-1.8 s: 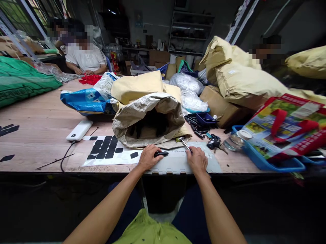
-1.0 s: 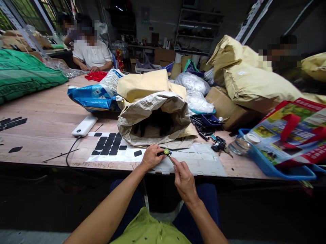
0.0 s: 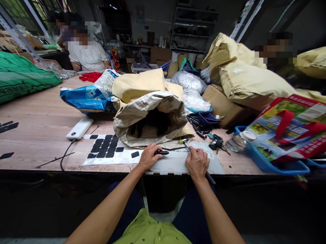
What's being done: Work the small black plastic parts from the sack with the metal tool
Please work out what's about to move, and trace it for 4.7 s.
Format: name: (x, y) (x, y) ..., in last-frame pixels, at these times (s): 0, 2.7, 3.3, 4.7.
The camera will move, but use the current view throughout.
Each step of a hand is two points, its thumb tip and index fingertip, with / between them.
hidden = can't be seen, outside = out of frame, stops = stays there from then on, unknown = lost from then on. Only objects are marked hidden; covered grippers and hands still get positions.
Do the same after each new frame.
small hammer with black handle: (193, 153) (198, 161) stops
left hand: (161, 154)/(162, 151) (165, 148)/(176, 148) (164, 151)/(166, 147) (162, 153)/(163, 151)
right hand: (192, 153)/(190, 147) (174, 147)/(171, 148) (175, 147)/(172, 148) (171, 154)/(170, 149)

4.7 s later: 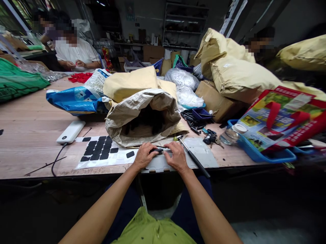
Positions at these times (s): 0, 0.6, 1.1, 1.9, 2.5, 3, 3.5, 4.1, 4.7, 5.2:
small hammer with black handle: (193, 156) (180, 152) (169, 157) (188, 150) (191, 153) stops
small black plastic part: (158, 150) (157, 150) (157, 150) (157, 149) (158, 148) (159, 151) (159, 151) (168, 168) hidden hidden
left hand: (158, 151)/(158, 149) (158, 153)/(158, 149) (159, 153)/(159, 149) (157, 149)/(158, 149) (155, 147)/(157, 150) (156, 148)/(158, 150) (157, 149)/(158, 151) (164, 169)/(167, 167) (164, 195)/(165, 192) (132, 134)/(131, 126)
right hand: (166, 151)/(165, 146) (178, 150)/(176, 149) (168, 155)/(165, 150) (182, 144)/(181, 140) (182, 145)/(182, 140) (160, 154)/(162, 150) (160, 154)/(162, 153) (171, 152)/(166, 147) (170, 150)/(166, 148) (169, 150)/(166, 148)

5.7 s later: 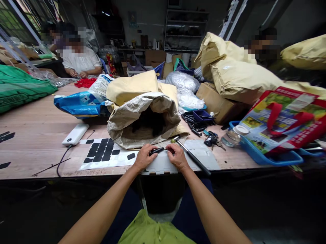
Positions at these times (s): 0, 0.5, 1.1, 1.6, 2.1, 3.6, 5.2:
small hammer with black handle: (192, 155) (189, 153) (172, 166) (177, 161) (191, 152) (192, 153) (197, 157)
left hand: (157, 153)/(159, 149) (158, 155)/(158, 151) (158, 155)/(157, 152) (158, 155)/(158, 151) (158, 155)/(157, 151) (160, 196)/(162, 192) (188, 130)/(192, 108)
right hand: (169, 152)/(166, 150) (186, 148)/(187, 148) (166, 159)/(160, 150) (172, 155)/(168, 146) (184, 146)/(180, 141) (182, 146)/(180, 141) (183, 146)/(182, 144)

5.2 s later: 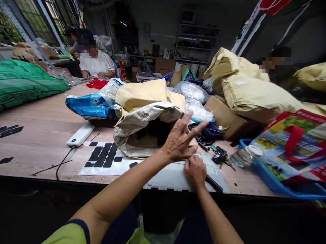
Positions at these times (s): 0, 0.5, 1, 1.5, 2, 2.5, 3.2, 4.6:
small hammer with black handle: (205, 176) (204, 174) (200, 171) (199, 171) (182, 172) (180, 179) (199, 172) (201, 173)
left hand: (199, 146)/(207, 124) (187, 151)/(190, 147) (160, 140)/(161, 136) (162, 166)/(162, 162) (162, 166)/(162, 163) (161, 166)/(162, 163) (159, 169)/(160, 164) (161, 222)/(161, 213)
right hand: (189, 160)/(188, 157) (189, 160)/(188, 155) (188, 160)/(187, 154) (188, 160)/(186, 154) (179, 165)/(175, 158) (174, 172)/(169, 163) (190, 161)/(187, 156) (188, 162)/(188, 157)

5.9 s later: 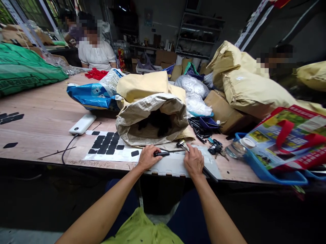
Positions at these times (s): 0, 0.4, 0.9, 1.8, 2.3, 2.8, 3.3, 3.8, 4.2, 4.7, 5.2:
small hammer with black handle: (197, 161) (175, 164) (177, 163) (198, 160) stops
small black plastic part: (161, 155) (161, 154) (162, 154) (161, 154) (162, 155) (161, 156) (171, 198) hidden hidden hidden hidden
left hand: (161, 156)/(160, 153) (161, 156)/(161, 151) (160, 156)/(161, 152) (161, 156)/(161, 152) (160, 156)/(161, 153) (160, 158)/(160, 155) (166, 199)/(169, 194) (158, 194)/(159, 189) (169, 150)/(169, 153) (165, 134)/(163, 133) (161, 155)/(161, 152)
right hand: (187, 151)/(186, 145) (172, 158)/(168, 150) (174, 159)/(170, 150) (187, 150)/(186, 144) stops

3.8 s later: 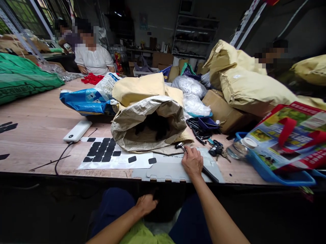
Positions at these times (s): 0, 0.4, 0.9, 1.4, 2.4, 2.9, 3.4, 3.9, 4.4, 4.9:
small hammer with black handle: (198, 163) (198, 163) (198, 163) (198, 164) (198, 164) (198, 164) (182, 164) (178, 173) (195, 160) (197, 163)
left hand: (158, 202)/(159, 196) (166, 155)/(166, 158) (163, 137)/(161, 136) (159, 160)/(159, 157) stops
right hand: (186, 153)/(185, 147) (186, 153)/(185, 147) (186, 153)/(185, 147) (186, 153)/(185, 147) (186, 153)/(185, 147) (186, 153)/(185, 147) (178, 158)/(174, 149) (171, 165)/(166, 155) (188, 153)/(185, 146) (186, 151)/(184, 146)

